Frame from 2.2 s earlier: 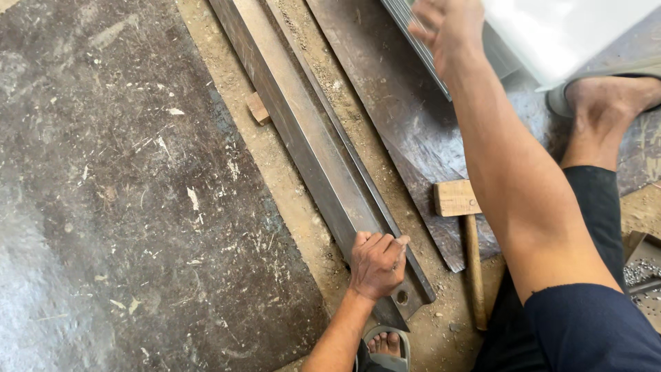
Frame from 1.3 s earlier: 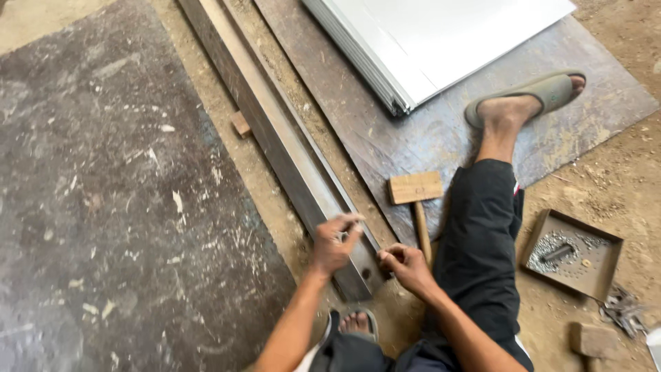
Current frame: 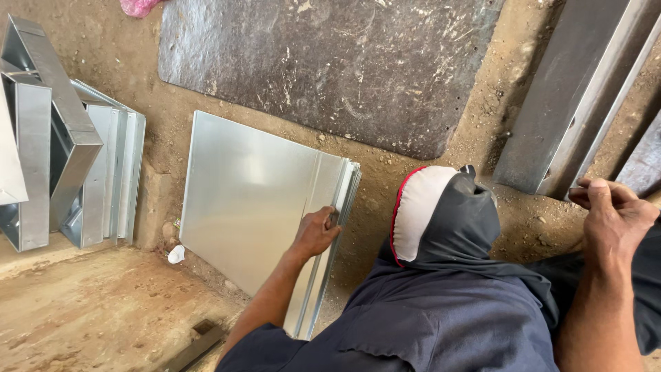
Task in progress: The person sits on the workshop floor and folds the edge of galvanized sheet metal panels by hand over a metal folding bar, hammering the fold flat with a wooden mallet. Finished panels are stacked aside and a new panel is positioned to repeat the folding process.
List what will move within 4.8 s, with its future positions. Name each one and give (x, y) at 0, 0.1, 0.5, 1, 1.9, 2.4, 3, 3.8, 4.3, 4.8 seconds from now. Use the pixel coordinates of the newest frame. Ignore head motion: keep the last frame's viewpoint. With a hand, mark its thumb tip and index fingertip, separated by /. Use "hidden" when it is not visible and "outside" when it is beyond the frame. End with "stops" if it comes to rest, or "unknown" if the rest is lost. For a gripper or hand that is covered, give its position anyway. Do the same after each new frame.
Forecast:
galvanized sheet metal panel: (263, 212) (263, 213) (262, 214) (268, 186) (133, 134) outside outside outside outside outside
left hand: (341, 228)/(335, 212) (333, 229)/(331, 212) (321, 235)/(322, 213) (349, 176)/(340, 146) (328, 146)/(329, 140) (535, 44)/(557, 34) (441, 116)/(449, 125) (548, 39)/(552, 38) (623, 3)/outside outside
right hand: (598, 183)/(584, 185) (599, 185)/(585, 186) (611, 188)/(596, 189) (610, 187)/(598, 189) (370, 158)/(373, 143) (453, 91)/(466, 78) (569, 91)/(573, 126) outside/(633, 192) (580, 239)/(551, 252) (642, 169)/(599, 189)

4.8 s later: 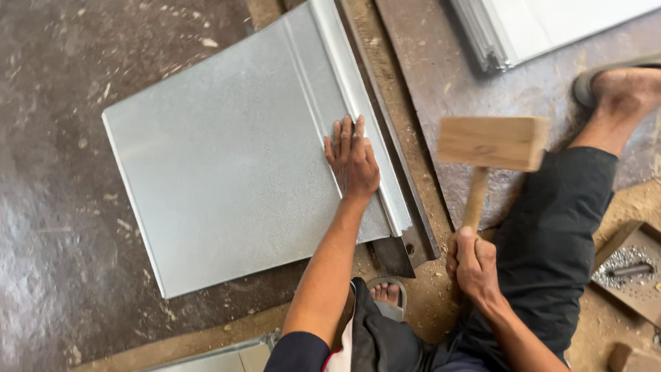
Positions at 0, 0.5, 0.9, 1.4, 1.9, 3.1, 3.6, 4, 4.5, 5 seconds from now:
wooden mallet: (483, 165) (438, 73) (392, 28) outside (463, 201) (445, 218) (431, 219) (471, 215) (575, 279) (445, 167)
galvanized sheet metal panel: (253, 160) (256, 159) (258, 160) (259, 160) (252, 166) (246, 166) (239, 167) (236, 166) (232, 165) (238, 151)
left hand: (365, 140)/(360, 117) (364, 138)/(358, 114) (363, 135)/(357, 112) (364, 136)/(358, 112) (364, 143)/(361, 121) (360, 122)/(369, 104) (355, 111)/(362, 104) unknown
right hand: (457, 229)/(448, 254) (421, 141)/(420, 175) (402, 89)/(403, 124) (410, 79)/(406, 111) (459, 262)/(460, 288) (454, 277)/(455, 293) (446, 279)/(451, 300) (463, 290)/(458, 298) (473, 295)/(468, 312) (459, 238)/(452, 250)

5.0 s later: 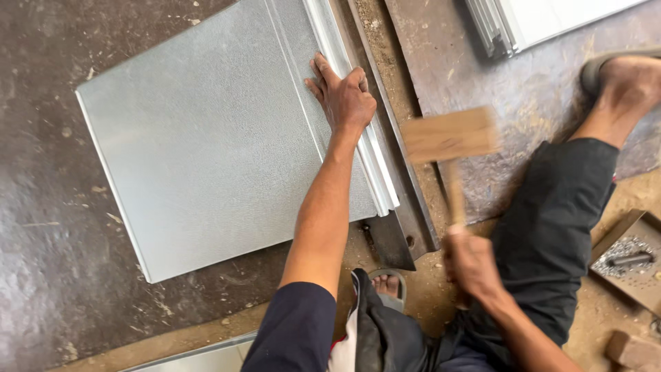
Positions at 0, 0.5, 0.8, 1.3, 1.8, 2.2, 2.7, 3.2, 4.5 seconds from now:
wooden mallet: (449, 157) (537, 215) (453, 208) (437, 199) (406, 95) outside outside outside (412, 48)
galvanized sheet metal panel: (232, 139) (232, 153) (237, 143) (235, 137) (242, 184) (241, 182) (237, 174) (237, 175) (247, 171)
left hand: (355, 89)/(363, 87) (360, 91)/(365, 84) (358, 95)/(366, 88) (361, 72)/(349, 32) (358, 103)/(365, 93) (356, 99)/(364, 98) (354, 100)/(364, 97) (357, 101)/(364, 95) (334, 97)/(327, 74)
right hand: (463, 231)/(455, 243) (479, 271)/(461, 289) (467, 271)/(457, 289) (452, 254)/(453, 274) (427, 156)/(427, 181) (409, 52)/(400, 83) (402, 68)/(402, 97) (453, 66)/(432, 93) (425, 141)/(430, 161)

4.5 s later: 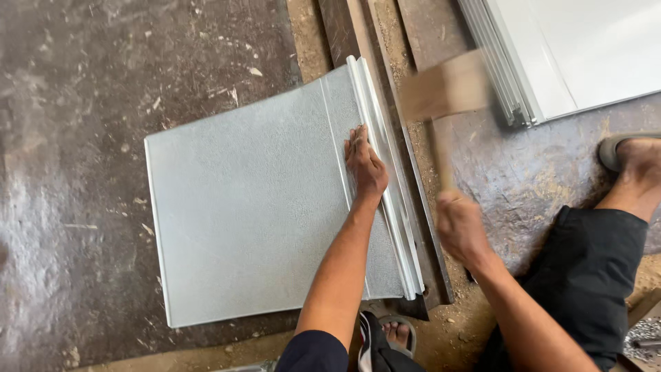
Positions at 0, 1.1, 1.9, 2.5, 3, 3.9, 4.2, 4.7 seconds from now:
wooden mallet: (441, 114) (451, 260) (515, 132) (424, 87) (464, 54) (435, 111) (460, 125) (453, 171)
right hand: (447, 194)/(450, 213) (481, 327)/(473, 350) (462, 205)/(454, 226) (441, 148)/(433, 169) (435, 122)/(428, 143) (437, 176)/(432, 192) (453, 200)/(443, 215) (456, 239)/(450, 264)

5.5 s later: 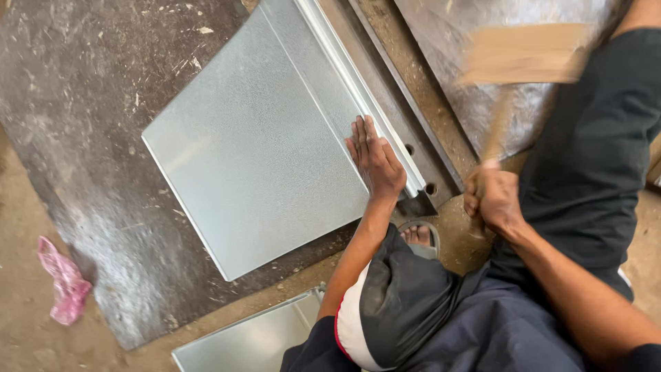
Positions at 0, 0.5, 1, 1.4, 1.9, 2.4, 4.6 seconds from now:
wooden mallet: (511, 81) (520, 122) (506, 151) (478, 145) (424, 68) outside (498, 96)
galvanized sheet metal panel: (274, 134) (278, 145) (281, 142) (266, 141) (253, 147) (253, 151) hidden
left hand: (381, 138)/(366, 115) (383, 142)/(368, 118) (384, 141)/(370, 118) (377, 124)/(360, 96) (356, 81)/(338, 58) (353, 81)/(336, 56) (379, 150)/(397, 125)
right hand: (488, 166)/(478, 186) (501, 204)/(492, 225) (503, 228)/(499, 255) (499, 205)/(500, 237) (457, 120)/(456, 140) (430, 37)/(425, 58) unknown

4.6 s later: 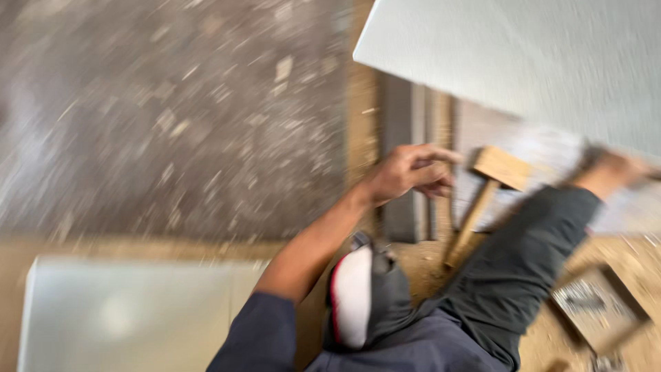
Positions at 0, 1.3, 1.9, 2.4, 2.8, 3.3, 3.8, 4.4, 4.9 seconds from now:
galvanized sheet metal panel: (129, 315) (129, 315) (129, 315) (129, 315) (149, 357) (160, 360) (177, 342) (102, 280) (150, 54)
left hand: (434, 170)/(449, 162) (446, 181)/(452, 172) (445, 178)/(452, 172) (407, 186)/(409, 176) (275, 324)/(249, 313) (251, 346)/(243, 336) (268, 300)/(257, 270) (257, 266)/(254, 268) (350, 189)/(342, 191)

